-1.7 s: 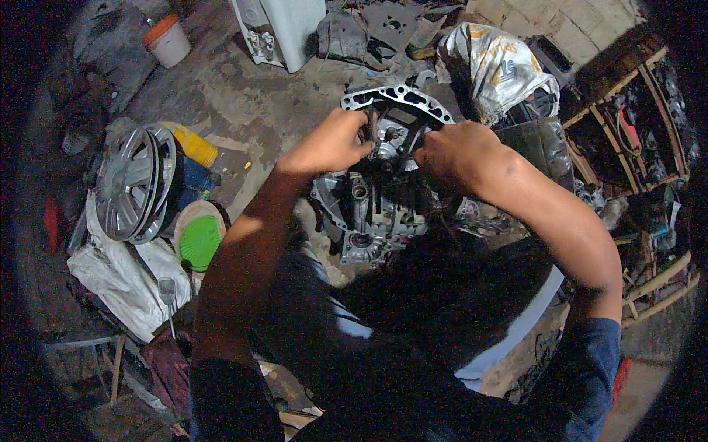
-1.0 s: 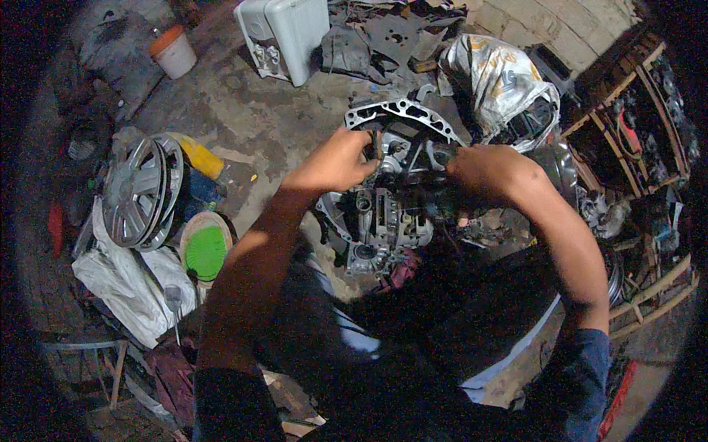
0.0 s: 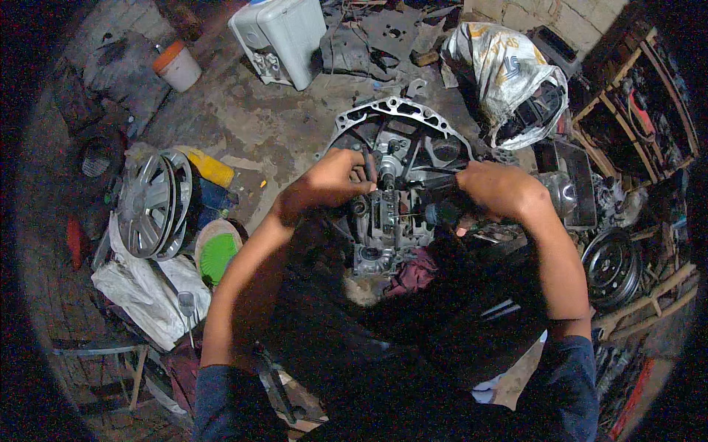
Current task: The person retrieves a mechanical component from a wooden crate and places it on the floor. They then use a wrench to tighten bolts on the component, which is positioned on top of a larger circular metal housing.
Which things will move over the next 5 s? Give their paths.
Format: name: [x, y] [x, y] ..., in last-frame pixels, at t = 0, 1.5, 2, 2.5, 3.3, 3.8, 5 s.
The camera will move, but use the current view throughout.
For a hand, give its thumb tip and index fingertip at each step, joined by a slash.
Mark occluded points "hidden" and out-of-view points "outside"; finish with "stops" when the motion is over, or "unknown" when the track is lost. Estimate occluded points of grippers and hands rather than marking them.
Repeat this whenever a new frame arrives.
plastic bottle of dark oil: [462, 210] [493, 215] [470, 190] [460, 181] [470, 143] [444, 125] [477, 203]
small metal hex tool: [372, 168] [392, 160] [384, 147] [384, 146] [386, 121] [388, 118] [407, 170]
left hand: [373, 189]/[369, 182] [396, 182]/[389, 171] [387, 166]/[383, 161] [388, 164]/[384, 158] [398, 121]/[408, 119] [393, 119]/[401, 123] [406, 186]/[406, 179]
right hand: [466, 229]/[469, 194] [503, 200]/[503, 198] [477, 174]/[480, 174] [488, 184]/[483, 163] [465, 126]/[496, 111] [413, 147]/[433, 121] [511, 200]/[514, 199]

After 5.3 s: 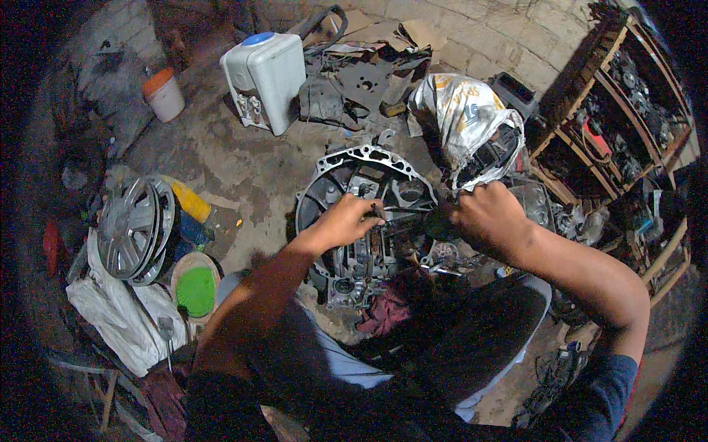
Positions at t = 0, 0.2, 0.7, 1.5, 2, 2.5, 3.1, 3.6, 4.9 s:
plastic bottle of dark oil: [436, 227] [434, 228] [434, 234] [433, 239] [431, 238] [434, 238] [421, 236] [429, 237] [457, 216]
small metal hex tool: [379, 211] [382, 218] [389, 226] [388, 225] [379, 222] [383, 237] [358, 216] [368, 235] [397, 199]
left hand: [382, 224]/[382, 216] [385, 229]/[384, 220] [385, 233]/[388, 221] [386, 235]/[391, 226] [385, 232]/[384, 224] [385, 247]/[384, 240] [362, 226]/[357, 219] [364, 242]/[366, 226] [409, 207]/[406, 204]
right hand: [463, 220]/[467, 221] [460, 222]/[464, 222] [456, 228]/[463, 228] [459, 234]/[463, 235] [460, 230]/[465, 228] [460, 231]/[466, 233] [451, 234]/[454, 232] [454, 234]/[455, 234] [452, 220]/[464, 204]

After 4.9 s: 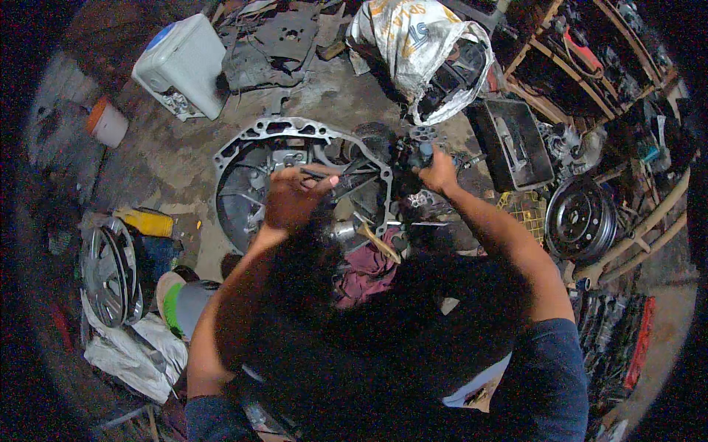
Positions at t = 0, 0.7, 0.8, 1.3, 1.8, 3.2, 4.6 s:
small metal hex tool: [316, 173] [329, 167] [328, 168] [309, 168] [331, 169] [333, 181] [317, 219]
left hand: [335, 180]/[332, 175] [343, 177]/[339, 174] [339, 177]/[332, 173] [324, 179]/[319, 173] [344, 180]/[339, 174] [276, 242]/[259, 200] [294, 283]/[281, 216]
right hand: [414, 167]/[426, 144] [407, 165]/[423, 150] [409, 166]/[426, 152] [434, 170]/[432, 153] [420, 175]/[425, 148] [311, 193]/[311, 198] [305, 230]/[304, 224]

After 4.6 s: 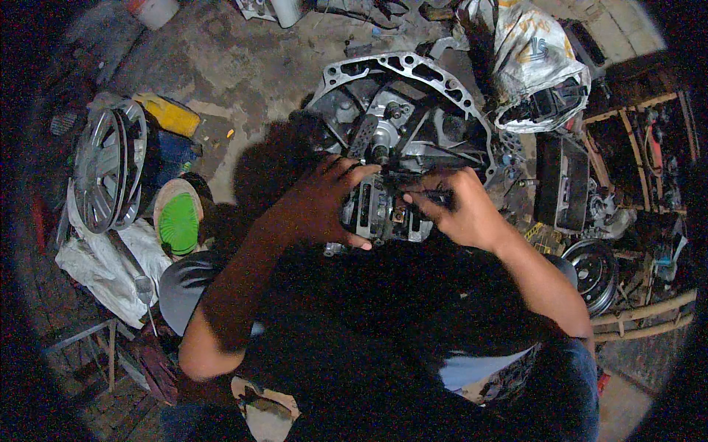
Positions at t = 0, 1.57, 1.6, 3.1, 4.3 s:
small metal hex tool: [431, 194] [414, 203] [413, 203] [397, 191] [417, 182]
right hand: [415, 201]/[411, 192] [418, 204]/[413, 192] [417, 205]/[412, 194] [411, 199]/[415, 197] [424, 190]/[405, 167]

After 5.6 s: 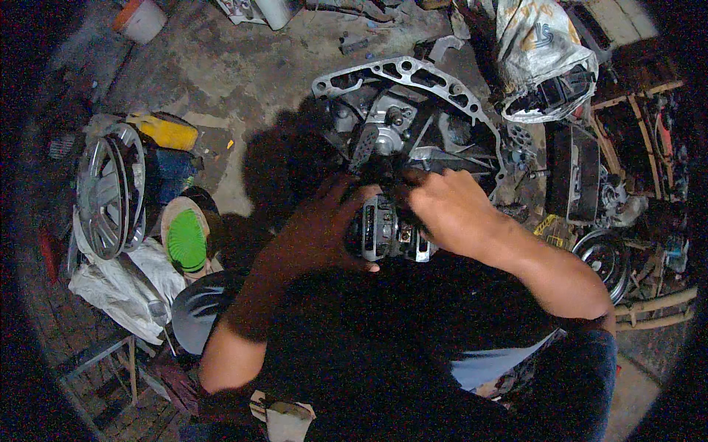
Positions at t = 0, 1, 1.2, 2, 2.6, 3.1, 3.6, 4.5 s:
small metal hex tool: [403, 194] hidden hidden hidden hidden [431, 198] [402, 199] [403, 199]
right hand: [419, 208]/[421, 203] [399, 228]/[402, 226] [392, 232]/[395, 230] [399, 226]/[392, 213] [409, 213]/[410, 213] [437, 209]/[440, 189] [415, 205]/[415, 199] [420, 211]/[413, 193]

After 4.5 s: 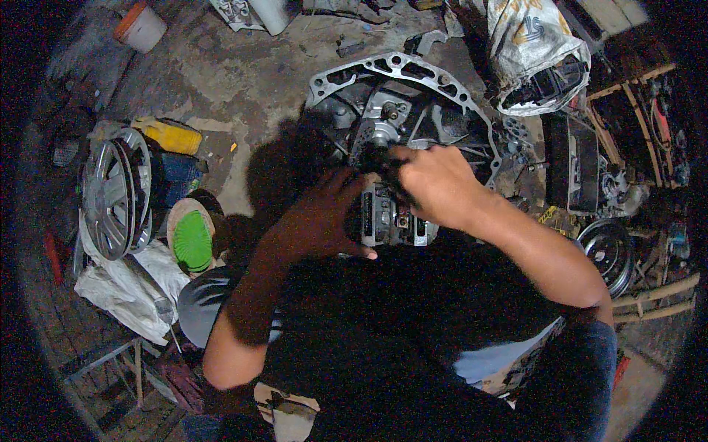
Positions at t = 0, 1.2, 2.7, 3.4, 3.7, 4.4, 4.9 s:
small metal hex tool: [400, 188] [399, 179] [421, 133] hidden hidden hidden hidden
blocky metal shaft assembly: [396, 217] [396, 217] [397, 212] [392, 199] [390, 199] [404, 202] [404, 209]
ratchet wrench: hidden hidden hidden hidden hidden [479, 178] [449, 195]
left hand: [369, 257]/[369, 176] [353, 244]/[372, 171] [374, 214]/[362, 164] [358, 172]/[363, 168] [339, 163]/[352, 165] [356, 179]/[354, 165] [366, 180]/[364, 167]
right hand: [417, 198]/[410, 181] [415, 189]/[413, 180] [425, 149]/[436, 133] [429, 164]/[436, 164] [430, 171]/[442, 177] [477, 161]/[478, 163] [461, 210]/[473, 174]

